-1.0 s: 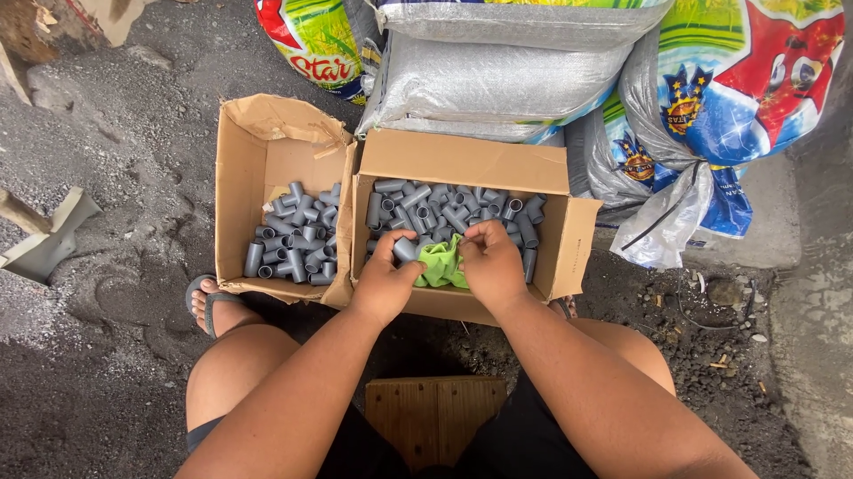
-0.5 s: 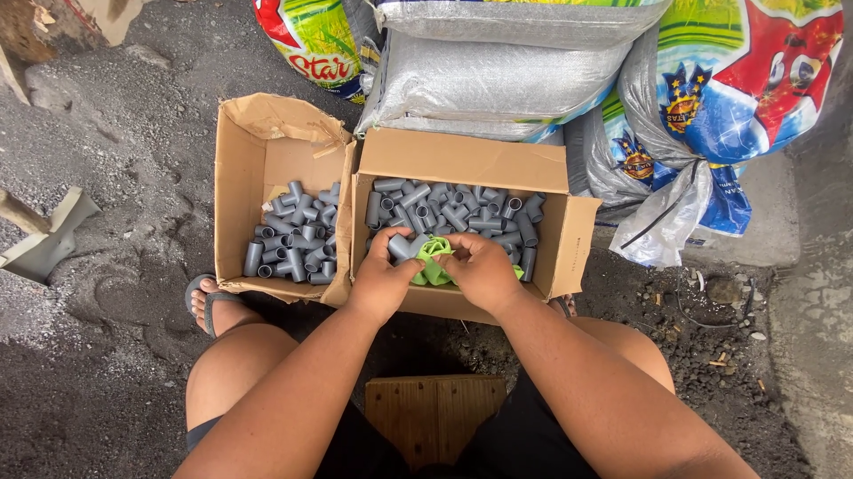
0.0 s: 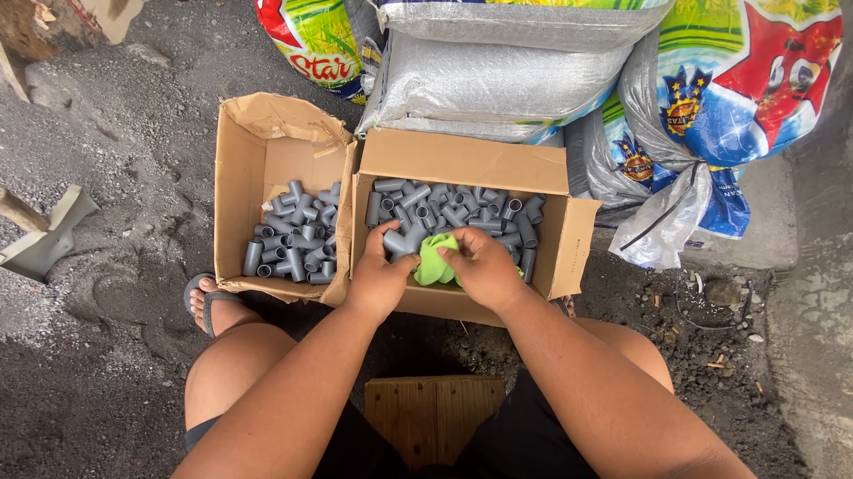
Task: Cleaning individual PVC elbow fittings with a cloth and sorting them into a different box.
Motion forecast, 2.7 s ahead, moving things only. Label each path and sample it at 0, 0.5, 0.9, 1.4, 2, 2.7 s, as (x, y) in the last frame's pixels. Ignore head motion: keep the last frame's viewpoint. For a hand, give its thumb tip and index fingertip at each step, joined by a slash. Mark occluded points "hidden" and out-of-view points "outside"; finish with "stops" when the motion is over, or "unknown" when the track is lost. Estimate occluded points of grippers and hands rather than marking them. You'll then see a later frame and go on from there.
gray PVC pipe fitting: (404, 243) (414, 248) (415, 253) (416, 255) (419, 248) (420, 249)
left hand: (414, 256)/(397, 227) (418, 262)/(402, 228) (404, 253)/(399, 225) (408, 256)/(406, 226) (411, 253)/(405, 223) (421, 255)/(418, 245)
right hand: (445, 248)/(444, 243) (434, 262)/(433, 252) (431, 261)/(433, 253) (433, 263)/(424, 242) (450, 242)/(448, 234) (445, 247)/(448, 246)

